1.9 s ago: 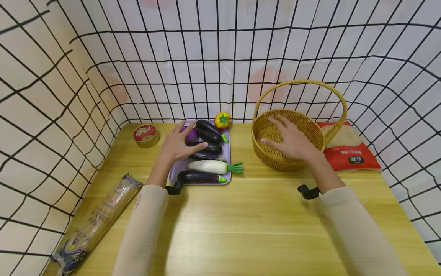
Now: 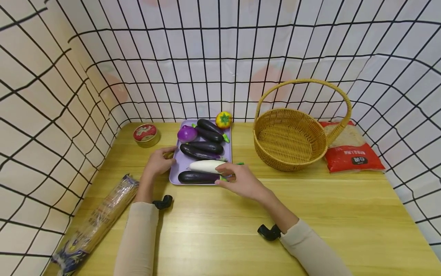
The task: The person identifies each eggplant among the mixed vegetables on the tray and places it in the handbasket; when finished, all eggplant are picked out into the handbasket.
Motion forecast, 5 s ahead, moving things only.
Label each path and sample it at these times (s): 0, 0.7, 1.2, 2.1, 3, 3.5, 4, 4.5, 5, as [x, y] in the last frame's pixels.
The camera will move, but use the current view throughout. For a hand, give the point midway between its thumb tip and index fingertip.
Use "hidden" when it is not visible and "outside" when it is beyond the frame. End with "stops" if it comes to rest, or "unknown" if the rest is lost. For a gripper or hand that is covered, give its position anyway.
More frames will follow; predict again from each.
dark eggplant with green stem: [201, 177] [200, 177] [200, 177] [235, 157] [282, 130] stops
right hand: [219, 176] [213, 178] [213, 176] [249, 159] [296, 132] [295, 130] [294, 129] [284, 132] [253, 144]

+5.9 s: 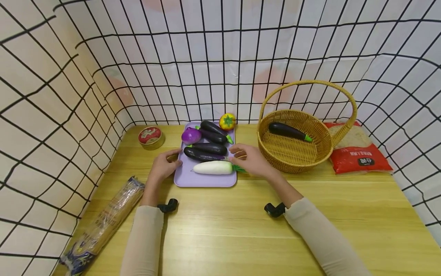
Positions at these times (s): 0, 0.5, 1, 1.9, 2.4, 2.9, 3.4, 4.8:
dark eggplant with purple stem: [205, 155] [205, 155] [205, 155] [205, 159] [212, 158] [230, 149] [253, 147] [285, 135]
right hand: [232, 155] [226, 155] [222, 156] [220, 157] [227, 154] [246, 149] [269, 148] [300, 137]

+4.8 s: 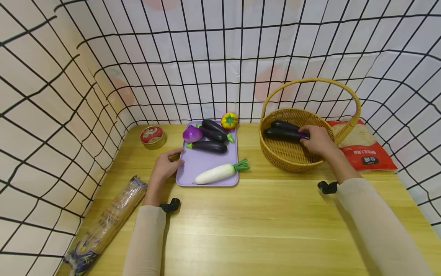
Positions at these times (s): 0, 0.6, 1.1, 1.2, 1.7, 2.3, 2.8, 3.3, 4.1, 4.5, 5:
dark eggplant with purple stem: [287, 134] [287, 140] stops
dark eggplant with green stem: [209, 146] [209, 146] [209, 146] [209, 146] [209, 146] [209, 146] [209, 146] [209, 145] [213, 147] [222, 142] [243, 138]
right hand: [302, 136] [300, 138] [283, 135] [276, 136] [244, 142] [232, 146] [225, 146] [220, 145] [225, 146] [236, 141] [258, 139]

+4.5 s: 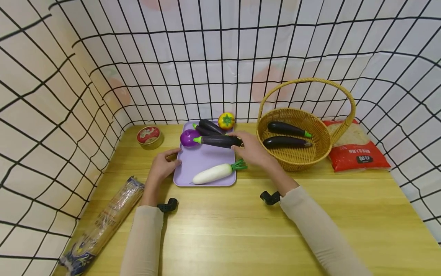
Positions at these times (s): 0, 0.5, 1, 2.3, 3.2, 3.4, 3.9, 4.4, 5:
dark eggplant with green stem: [219, 141] [240, 137] [278, 137] [287, 148] stops
right hand: [233, 140] [255, 138] [292, 140] [301, 146] [273, 136] [261, 136] [235, 137] [226, 136] [220, 137]

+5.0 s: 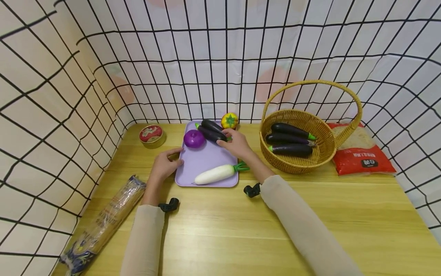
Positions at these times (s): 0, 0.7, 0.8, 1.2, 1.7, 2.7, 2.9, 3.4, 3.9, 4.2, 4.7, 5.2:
dark eggplant with green stem: [212, 134] [212, 135] [212, 135] [217, 133] [237, 138] [291, 147] [289, 151] [288, 155] stops
right hand: [223, 137] [222, 138] [223, 138] [230, 137] [252, 142] [307, 151] [306, 153] [304, 156] [299, 154] [290, 147] [258, 139] [241, 137]

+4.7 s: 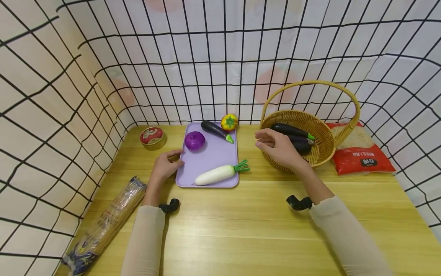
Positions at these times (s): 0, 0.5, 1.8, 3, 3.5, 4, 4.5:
dark eggplant with green stem: [216, 130] [216, 130] [215, 130] [216, 129] [225, 128] [253, 134] [279, 131]
right hand: [258, 139] [241, 137] [228, 137] [228, 138] [239, 137] [268, 141] [297, 137]

